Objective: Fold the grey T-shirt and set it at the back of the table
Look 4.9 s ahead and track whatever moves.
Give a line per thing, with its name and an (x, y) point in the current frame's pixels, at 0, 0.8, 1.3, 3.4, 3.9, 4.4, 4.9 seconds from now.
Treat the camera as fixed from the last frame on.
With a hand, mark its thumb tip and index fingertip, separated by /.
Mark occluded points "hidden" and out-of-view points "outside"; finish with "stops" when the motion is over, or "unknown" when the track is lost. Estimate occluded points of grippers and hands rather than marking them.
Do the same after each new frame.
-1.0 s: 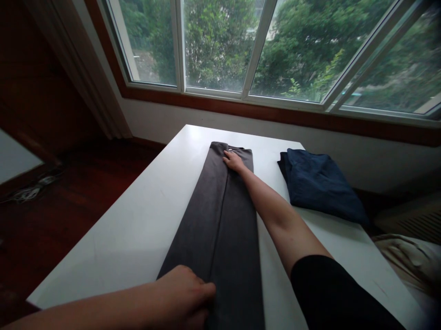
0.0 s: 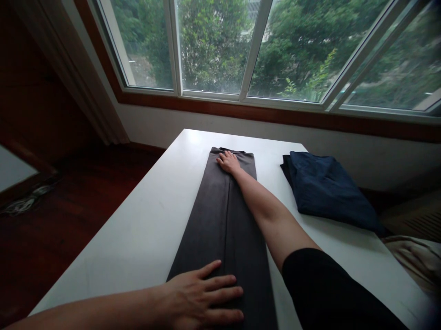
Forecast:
grey T-shirt: (226, 225) (228, 242) (230, 262) (237, 245) (230, 235) (230, 233) (230, 238)
left hand: outside/(246, 320) outside (167, 302)/(196, 285) (210, 202)/(210, 203) (205, 194)/(203, 194) (205, 193)/(201, 187) (229, 206)/(230, 194)
right hand: (217, 159)/(220, 154) (235, 180)/(233, 174) outside/(269, 293) unknown

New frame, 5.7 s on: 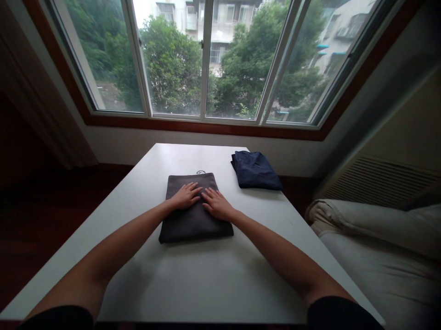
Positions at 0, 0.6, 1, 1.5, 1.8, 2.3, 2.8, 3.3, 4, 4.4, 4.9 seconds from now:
left hand: (197, 198)/(201, 189) (213, 217)/(215, 205) (211, 228)/(213, 216) (204, 231)/(206, 214) (194, 228)/(194, 212) (189, 233)/(191, 215) (160, 229)/(163, 217) (166, 244)/(178, 227) (158, 234)/(158, 241) (181, 229)/(182, 218) (180, 224)/(179, 207)
right hand: (205, 203)/(203, 193) (231, 223)/(225, 220) (229, 235)/(217, 231) (238, 231)/(233, 237) (225, 209)/(222, 208) (204, 224)/(206, 208) (211, 224)/(208, 211) (184, 227)/(179, 216) (188, 231)/(187, 213) (194, 221)/(191, 212) (208, 200)/(211, 190)

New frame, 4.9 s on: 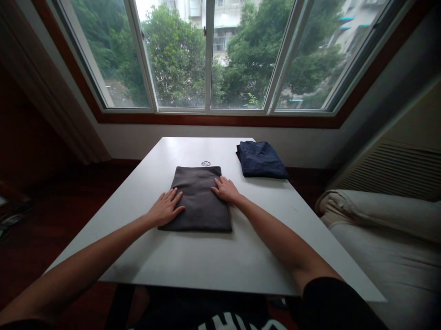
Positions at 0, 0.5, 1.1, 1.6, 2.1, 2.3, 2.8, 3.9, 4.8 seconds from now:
grey T-shirt: (196, 198) (197, 199) (197, 196) (196, 199) (196, 194) (196, 193) (204, 192) (276, 119) (264, 155)
left hand: (185, 207)/(184, 193) (192, 176)/(188, 169) (195, 205)/(196, 192) (173, 231)/(184, 212) (186, 220)/(191, 216) (182, 217)/(186, 215) (178, 204)/(179, 203) (259, 128)/(256, 131) (220, 185)/(222, 179)
right hand: (212, 187)/(215, 178) (206, 177)/(210, 169) (204, 207)/(204, 194) (218, 235)/(213, 214) (201, 226)/(197, 213) (208, 217)/(204, 214) (242, 204)/(234, 199) (310, 124)/(306, 127) (244, 171)/(243, 167)

